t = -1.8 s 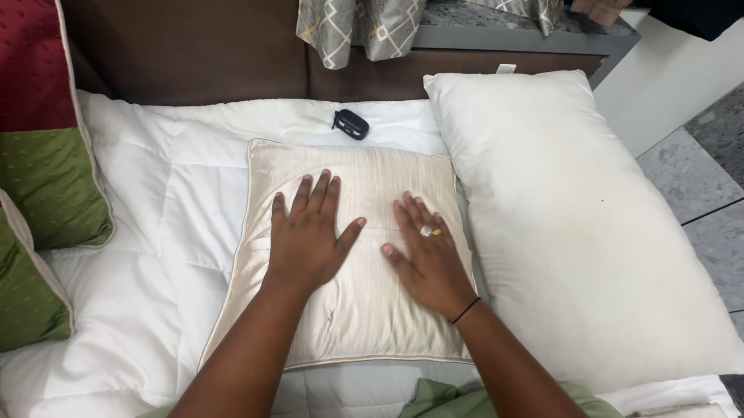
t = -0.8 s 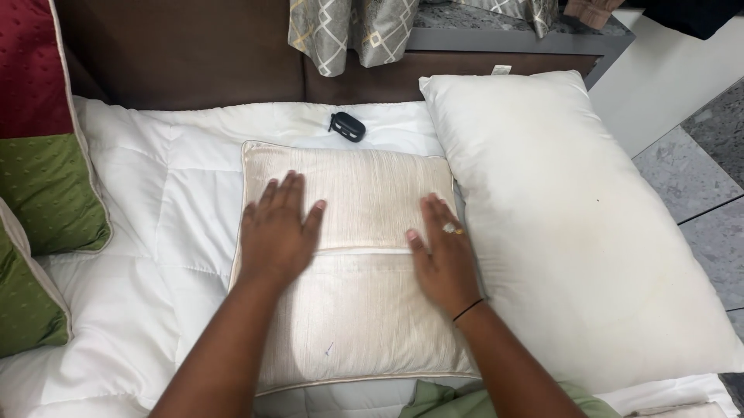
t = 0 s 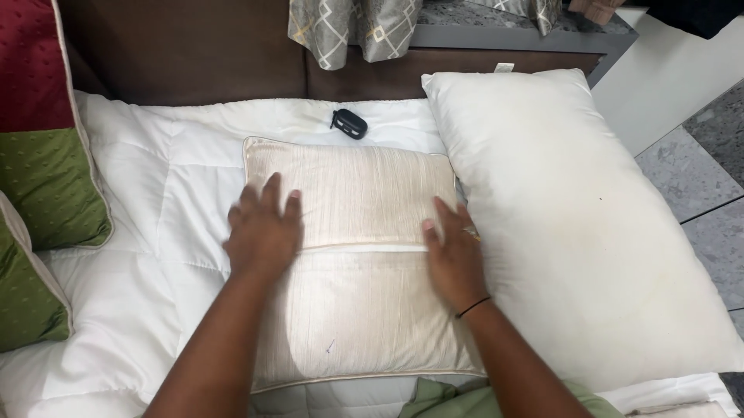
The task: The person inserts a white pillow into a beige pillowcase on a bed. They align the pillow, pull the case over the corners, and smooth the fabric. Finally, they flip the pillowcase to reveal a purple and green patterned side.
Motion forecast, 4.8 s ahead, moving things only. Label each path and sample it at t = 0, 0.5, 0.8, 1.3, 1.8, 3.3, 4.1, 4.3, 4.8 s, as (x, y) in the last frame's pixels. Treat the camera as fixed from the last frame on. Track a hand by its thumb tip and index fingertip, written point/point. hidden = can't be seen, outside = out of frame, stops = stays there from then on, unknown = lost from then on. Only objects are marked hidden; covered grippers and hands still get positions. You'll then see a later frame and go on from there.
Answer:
purple and green cushion with beige back: (352, 260) (357, 283) (355, 283) (356, 283) (356, 281) (353, 282) (364, 172) (345, 231) (343, 260)
left hand: (301, 195)/(272, 173) (300, 215)/(260, 185) (362, 219)/(350, 181) (355, 213)/(333, 179) (307, 197)/(267, 179) (283, 203)/(251, 244) (211, 132)/(230, 132) (238, 173)/(231, 178) (329, 203)/(312, 160)
right hand: (421, 228)/(435, 200) (428, 238)/(448, 212) (407, 245)/(395, 203) (421, 226)/(439, 180) (420, 225)/(428, 192) (424, 222)/(458, 204) (504, 203)/(504, 190) (469, 232)/(467, 222) (370, 257)/(389, 208)

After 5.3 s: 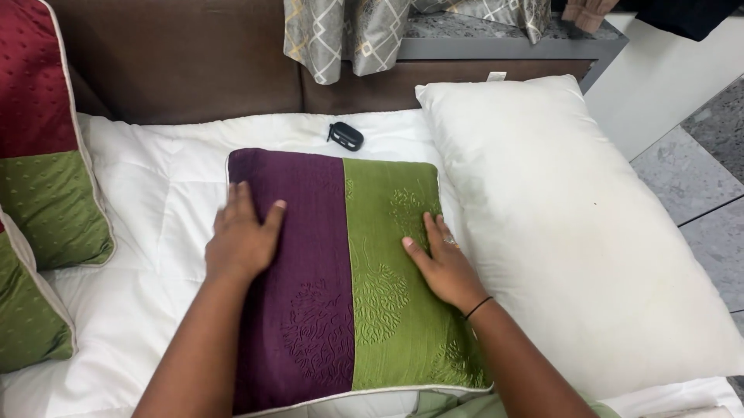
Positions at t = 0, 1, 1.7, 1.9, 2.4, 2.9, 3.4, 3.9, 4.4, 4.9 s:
purple and green cushion with beige back: (346, 274) (344, 281) (344, 277) (344, 276) (339, 276) (341, 278) (344, 273) (341, 276) (315, 261) (337, 280)
left hand: (282, 204)/(242, 183) (307, 218)/(259, 187) (283, 204)/(249, 179) (308, 204)/(269, 172) (295, 208)/(265, 177) (278, 209)/(208, 185) (290, 237)/(230, 193) (300, 207)/(277, 176) (225, 201)/(188, 233) (259, 211)/(205, 198)
right hand: (404, 243)/(429, 213) (417, 234)/(425, 204) (414, 239)/(438, 217) (419, 230)/(432, 199) (400, 243)/(411, 209) (411, 277)/(426, 221) (413, 233)/(424, 205) (395, 248)/(428, 211) (421, 265)/(433, 203) (416, 250)/(460, 215)

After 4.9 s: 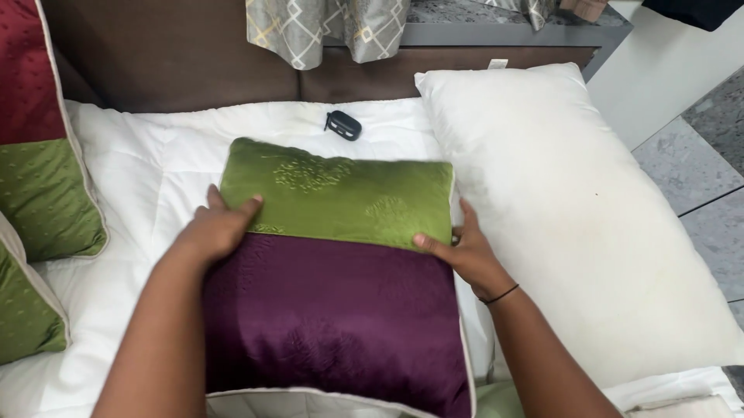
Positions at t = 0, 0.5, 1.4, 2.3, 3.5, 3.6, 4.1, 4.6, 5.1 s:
purple and green cushion with beige back: (337, 269) (336, 262) (339, 263) (340, 261) (340, 258) (334, 253) (351, 283) stops
left hand: (259, 199)/(204, 186) (347, 220)/(341, 177) (360, 224)/(362, 185) (326, 201)/(304, 167) (273, 190)/(229, 161) (263, 193)/(205, 157) (280, 322)/(234, 319) (347, 226)/(336, 181) (291, 187)/(260, 156)
right hand: (417, 240)/(462, 205) (363, 268)/(377, 208) (385, 246)/(381, 206) (404, 231)/(412, 190) (431, 314)/(433, 214) (426, 293)/(432, 203) (425, 223)/(457, 198) (366, 261)/(393, 209) (407, 230)/(432, 187)

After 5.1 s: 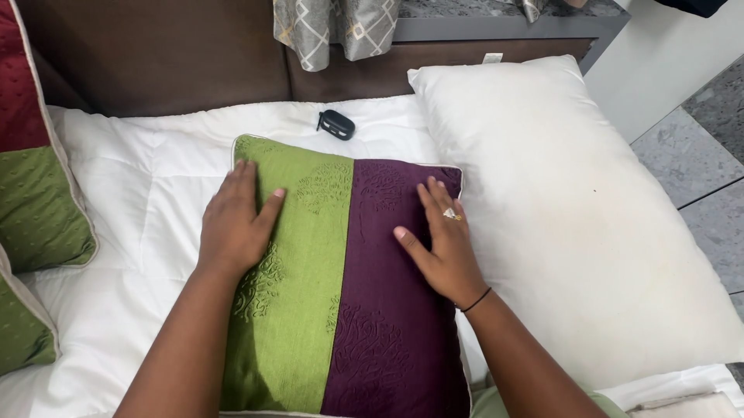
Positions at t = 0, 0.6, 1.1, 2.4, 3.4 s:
left hand: (279, 189)/(248, 158) (283, 194)/(251, 163) (340, 215)/(324, 173) (315, 195)/(292, 158) (287, 215)/(224, 192)
right hand: (398, 229)/(422, 185) (408, 223)/(429, 193) (371, 250)/(388, 201) (398, 227)/(418, 183) (400, 237)/(425, 185)

